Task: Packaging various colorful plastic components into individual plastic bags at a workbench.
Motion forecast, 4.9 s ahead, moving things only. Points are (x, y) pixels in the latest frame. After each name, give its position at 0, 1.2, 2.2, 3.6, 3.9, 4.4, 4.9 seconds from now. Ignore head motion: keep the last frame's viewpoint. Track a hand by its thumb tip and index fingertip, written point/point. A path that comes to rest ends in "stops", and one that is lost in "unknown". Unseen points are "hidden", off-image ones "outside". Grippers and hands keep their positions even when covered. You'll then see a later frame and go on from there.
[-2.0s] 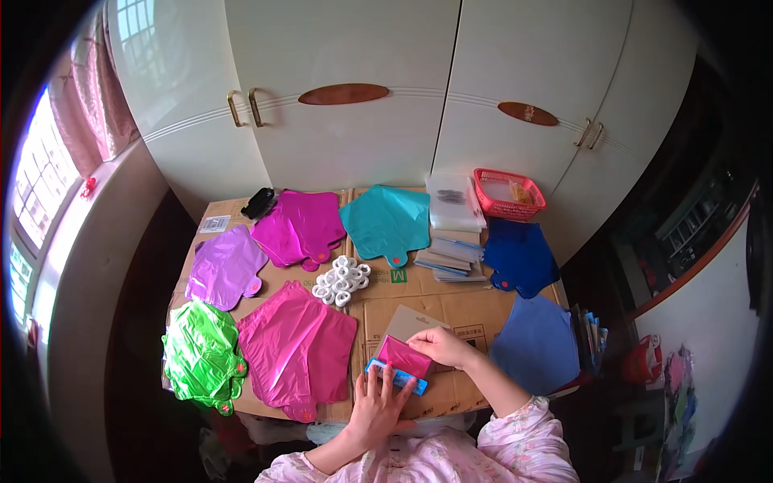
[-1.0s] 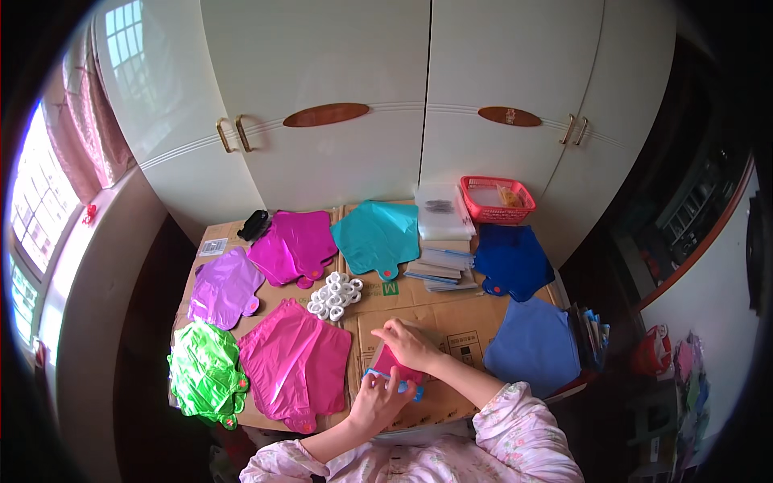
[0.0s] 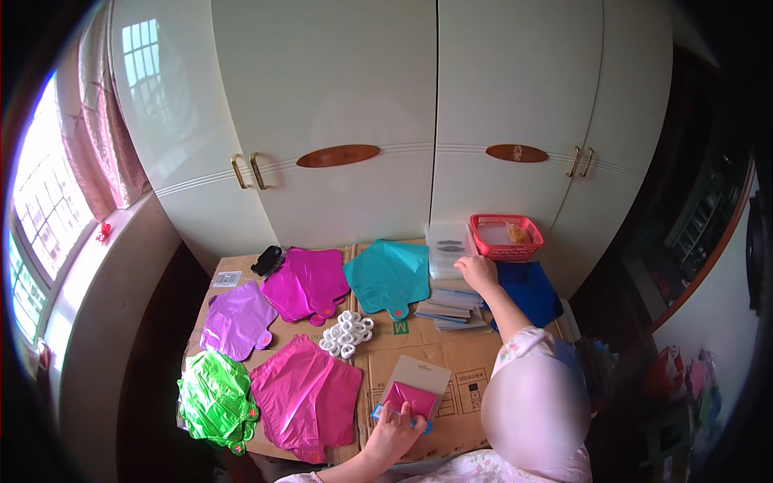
backing card with folded pink balloons: (412, 395) (406, 401) (426, 386) (424, 380) (423, 381) (421, 375) (421, 372)
clear plastic bag: (451, 249) (445, 373) (428, 379) (427, 374) (424, 378) (421, 372) (421, 371)
left hand: (409, 427)/(415, 415) (400, 433)/(405, 423) (416, 428)/(426, 412) (394, 407)/(397, 406) (393, 407)/(396, 409) (390, 408)/(390, 416) (399, 412)/(399, 410)
right hand: (457, 266)/(459, 268) (458, 377)/(456, 374) (433, 393)/(429, 387) (448, 411)/(441, 402) stops

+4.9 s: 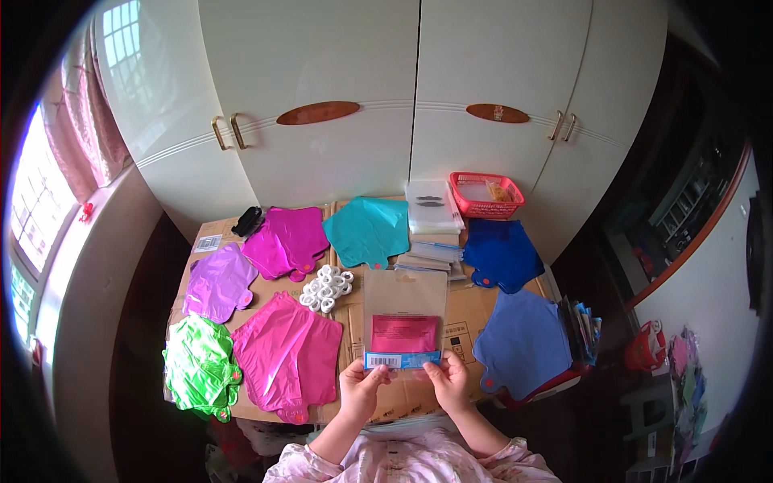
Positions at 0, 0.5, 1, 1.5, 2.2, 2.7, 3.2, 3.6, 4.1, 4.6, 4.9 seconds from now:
clear plastic bag: (403, 321) (407, 325) (400, 335) stops
thin clear straw: hidden hidden hidden hidden hidden (438, 256) (414, 385) (410, 385) (428, 367) hidden hidden
left hand: (382, 366)/(382, 364) (389, 368)/(380, 357) (389, 385)/(396, 371) (396, 384)/(398, 375) (397, 380)/(402, 368) (395, 375)/(398, 362) (389, 374)/(390, 369) (388, 375)/(392, 366) (393, 378)/(394, 371) (393, 380)/(408, 363) (391, 382)/(408, 364)
right hand: (427, 362)/(425, 358) (422, 365)/(427, 361) (413, 371)/(418, 366) (418, 377)/(427, 347) (451, 254)/(450, 254) (447, 268)/(446, 259) (431, 410)/(426, 395) (420, 409)/(414, 403) (426, 392)/(424, 382) (434, 394)/(430, 377) (434, 369)/(425, 362)

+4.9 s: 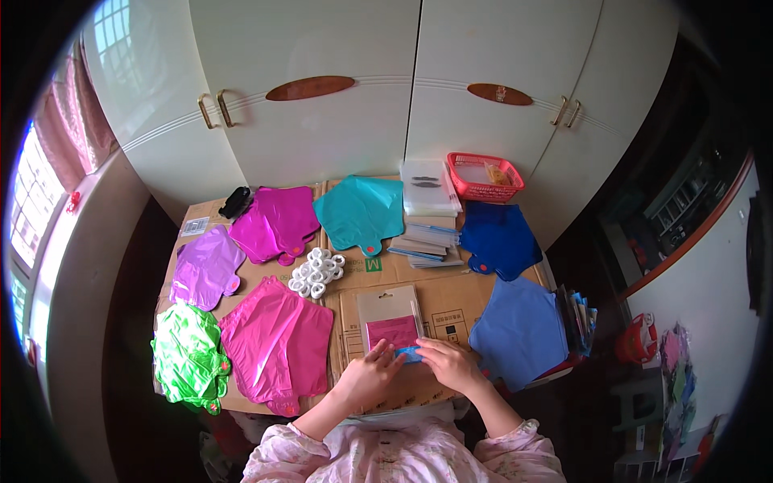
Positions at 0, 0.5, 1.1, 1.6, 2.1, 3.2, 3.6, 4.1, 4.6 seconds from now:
backing card with folded pink balloons: (391, 325) (389, 327) (388, 331) (388, 332) (388, 333) (389, 334) (387, 335) (401, 331) (592, 286)
clear plastic bag: (391, 324) (389, 326) (388, 330) (388, 330) (388, 331) (389, 333) (387, 334) (401, 329) (592, 286)
left hand: (385, 371)/(402, 353) (397, 386)/(401, 360) (422, 380)/(422, 372) (424, 373)/(420, 370) (338, 377)/(339, 380) (362, 369)/(359, 370) (369, 364)/(351, 360) (376, 363)/(375, 358) (390, 354)/(405, 363)
right hand: (428, 358)/(419, 351) (427, 359)/(420, 352) (435, 359)/(419, 354) (436, 359)/(419, 353) (426, 381)/(418, 358) (415, 367)/(421, 360) (413, 362)/(426, 336) (426, 361)/(420, 358) (599, 320)/(602, 319)

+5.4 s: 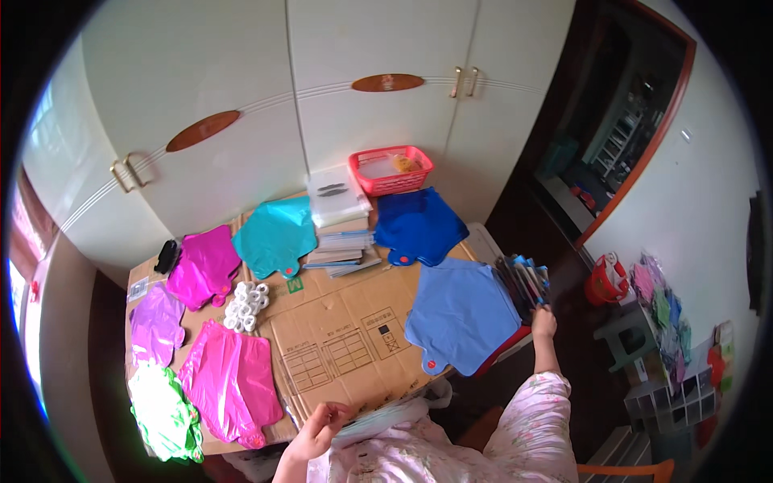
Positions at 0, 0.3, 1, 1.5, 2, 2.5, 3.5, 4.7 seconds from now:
pink star foil balloon: (231, 380) (231, 380) (231, 380) (231, 380) (227, 378) (252, 297) (340, 349) (340, 349)
left hand: (338, 422)/(344, 414) (309, 460)/(319, 454) (263, 469)/(262, 469) (246, 477)/(239, 477) (236, 431)/(230, 422) (259, 430)/(223, 401) (325, 392)/(327, 366) (414, 357)/(425, 345)
right hand: (534, 310)/(539, 311) (538, 301)/(545, 296) (275, 431)/(261, 422) (240, 435)/(237, 428) (229, 414)/(234, 412) (274, 264)/(260, 264) (390, 353)/(394, 334) (443, 328)/(444, 330)

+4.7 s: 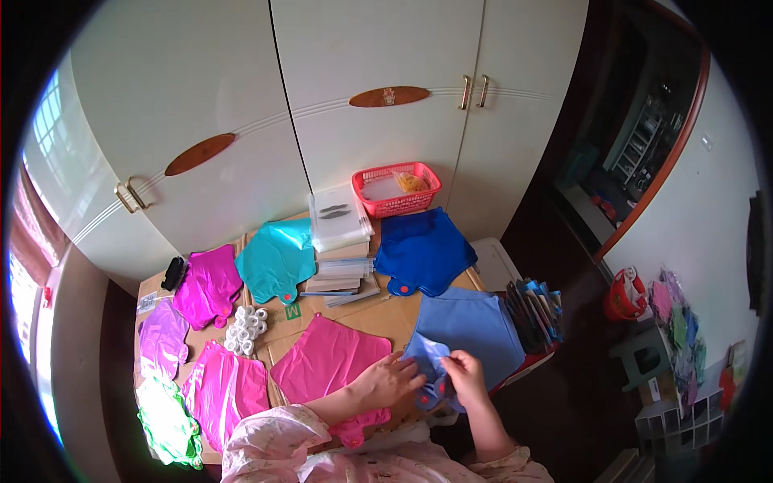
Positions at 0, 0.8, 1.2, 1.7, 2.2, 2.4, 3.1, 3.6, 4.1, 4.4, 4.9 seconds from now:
light blue star foil balloon: (465, 338) (476, 222) (430, 244) (436, 237) (422, 283) (411, 318) (426, 332) (435, 271) (433, 220) (423, 246) (426, 244)
dark blue star foil balloon: (424, 251) (424, 251) (424, 251) (424, 251) (424, 251) (424, 251) (424, 251) (424, 251) (424, 251) (424, 251) (387, 259)
left hand: (409, 389)/(421, 377) (416, 398)/(430, 375) (374, 386)/(379, 365) (357, 367)/(360, 347) (332, 319)/(310, 247) (336, 321)/(360, 274) (355, 357)/(363, 353) (337, 313)/(341, 316) (308, 321)/(314, 322) (297, 324)/(304, 324) (349, 303)/(350, 296)
right hand: (442, 359)/(443, 361) (442, 241)/(434, 239) (403, 269)/(394, 263) (410, 252)/(411, 245) (488, 268)/(482, 256) (476, 284)/(471, 273) (476, 265)/(469, 261) (505, 234)/(512, 229) (405, 260)/(408, 261) (391, 272)/(392, 272) (393, 260)/(398, 261)

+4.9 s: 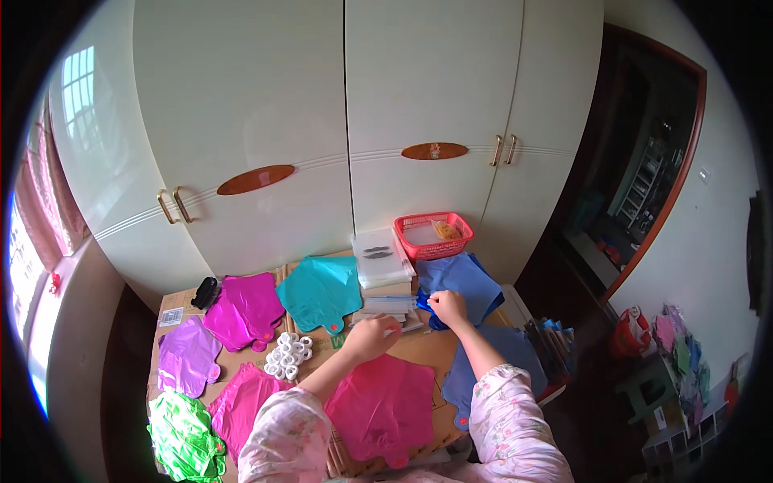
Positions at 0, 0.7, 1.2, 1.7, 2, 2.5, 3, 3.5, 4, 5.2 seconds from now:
light blue star foil balloon: (459, 286) (480, 279) (547, 243) (339, 229) (318, 284) (319, 282) (315, 253) (337, 195) (247, 302) hidden
dark blue star foil balloon: (429, 297) (461, 285) (554, 236) (255, 232) (242, 301) (236, 302) (267, 262) (244, 208) (182, 320) hidden
teal star foil balloon: (320, 291) (320, 291) (320, 291) (320, 291) (320, 291) (313, 318) (326, 261) (311, 193) hidden (284, 218)
magenta star foil balloon: (244, 310) (244, 310) (244, 310) (244, 310) (244, 310) (244, 310) (244, 310) (244, 310) (244, 310) (273, 250)
left hand: (397, 334)/(397, 328) (439, 326)/(430, 315) (441, 326)/(430, 316) (349, 326)/(341, 316) (280, 340)/(278, 332) (299, 337)/(304, 333) (312, 325)/(313, 316) (292, 317)/(294, 316) (234, 353)/(234, 346) (245, 337)/(239, 330)
right hand: (429, 300)/(432, 301) (461, 285)/(462, 288) (564, 227)/(570, 221) (326, 280)/(327, 280) (315, 328)/(322, 326) (315, 316)/(320, 314) (343, 265)/(348, 269) (316, 212)/(304, 204) (252, 343)/(253, 340) (304, 229)/(306, 237)

